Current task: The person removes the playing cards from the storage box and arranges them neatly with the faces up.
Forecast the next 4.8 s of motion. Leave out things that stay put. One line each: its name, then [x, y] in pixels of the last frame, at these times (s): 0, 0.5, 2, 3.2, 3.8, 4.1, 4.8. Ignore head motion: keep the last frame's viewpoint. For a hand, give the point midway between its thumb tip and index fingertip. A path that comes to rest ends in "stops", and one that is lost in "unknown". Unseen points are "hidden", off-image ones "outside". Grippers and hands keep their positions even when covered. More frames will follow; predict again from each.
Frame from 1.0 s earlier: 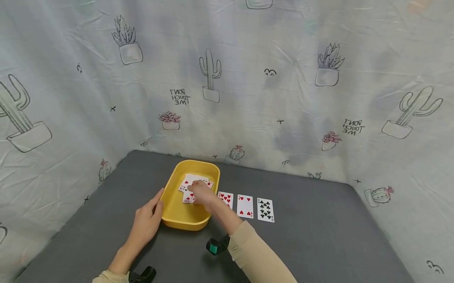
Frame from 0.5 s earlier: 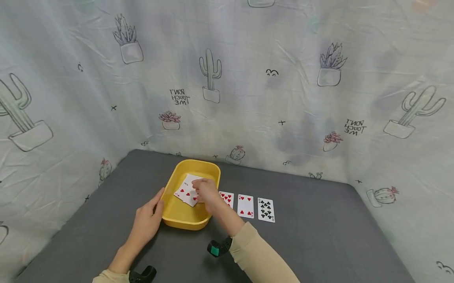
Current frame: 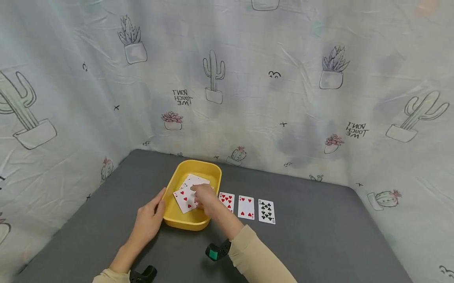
three of hearts playing card: [186, 199] [177, 206] [178, 203] [182, 197] [212, 194] [240, 197] [291, 205]
right hand: [190, 188] [189, 196] [181, 198] [184, 192] [214, 189] [243, 193] [295, 204]

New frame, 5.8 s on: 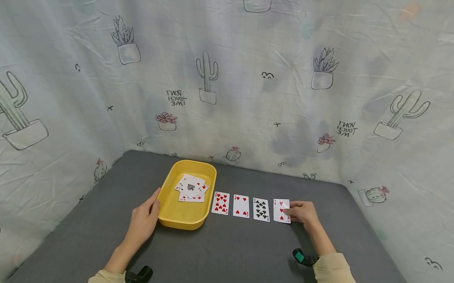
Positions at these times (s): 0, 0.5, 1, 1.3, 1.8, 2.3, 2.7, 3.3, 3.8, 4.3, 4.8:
right hand: [284, 210] [285, 213] [285, 214] [285, 214] [285, 214] [284, 214] [281, 212] [274, 195] [206, 183] [197, 175] [188, 180]

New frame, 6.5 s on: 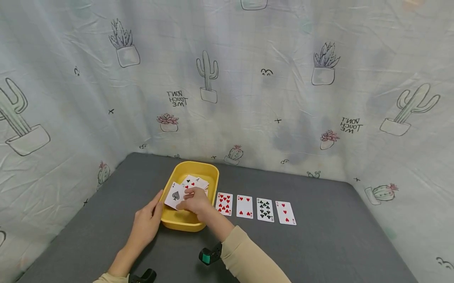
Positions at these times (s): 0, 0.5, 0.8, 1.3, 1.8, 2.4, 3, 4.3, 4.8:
ace of spades playing card: [176, 196] [175, 196] [175, 195] [176, 195] [175, 196] [174, 194] [178, 187] [253, 196] [289, 210]
right hand: [177, 201] [176, 200] [177, 199] [176, 198] [174, 199] [171, 200] [176, 193] [253, 201] [292, 213]

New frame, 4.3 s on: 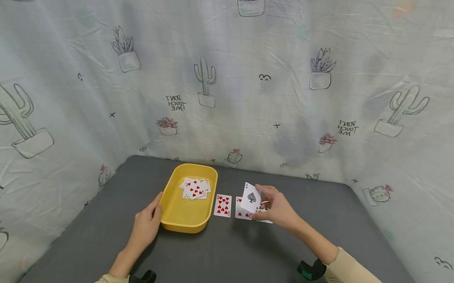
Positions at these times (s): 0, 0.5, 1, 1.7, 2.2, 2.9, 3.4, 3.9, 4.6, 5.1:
ace of spades playing card: [251, 197] [287, 211] [307, 215] [304, 215] [302, 217] [302, 218] [299, 216] stops
seven of hearts playing card: [194, 189] [194, 189] [194, 189] [194, 189] [194, 189] [194, 189] [194, 189] [194, 189] [180, 202] [176, 203]
right hand: [252, 202] [290, 215] [310, 217] [308, 217] [307, 218] [306, 219] [259, 197] [188, 181] [179, 189] [188, 188]

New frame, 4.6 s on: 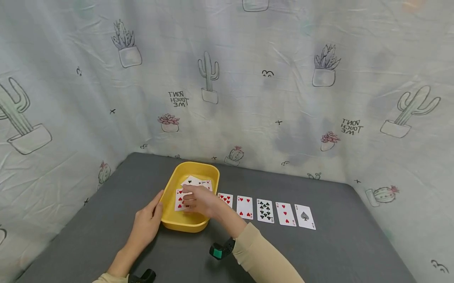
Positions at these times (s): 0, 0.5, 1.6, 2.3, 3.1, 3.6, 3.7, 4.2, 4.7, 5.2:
seven of hearts playing card: [184, 200] [178, 202] [172, 203] [177, 212] [180, 212] [180, 211] [180, 211] [187, 200] [242, 204] [313, 214]
right hand: [181, 189] [189, 188] [183, 194] [176, 198] [175, 206] [176, 211] [176, 211] [182, 193] [239, 197] [312, 208]

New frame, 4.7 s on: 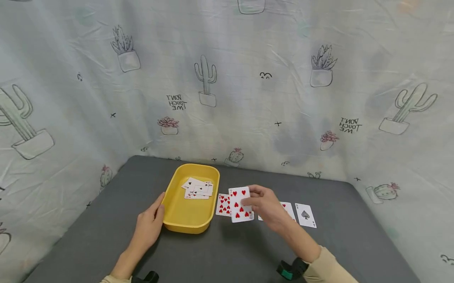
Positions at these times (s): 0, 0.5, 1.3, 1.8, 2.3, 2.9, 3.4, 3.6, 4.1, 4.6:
seven of hearts playing card: [241, 204] [312, 213] [329, 220] [326, 218] stops
two of spades playing card: [196, 186] [196, 186] [196, 186] [196, 186] [196, 186] [196, 186] [196, 186] [191, 184] [183, 199] [180, 201]
right hand: [239, 197] [312, 207] [332, 218] [329, 216] [329, 216] [243, 187] [194, 178] [193, 179] [182, 193] [186, 200]

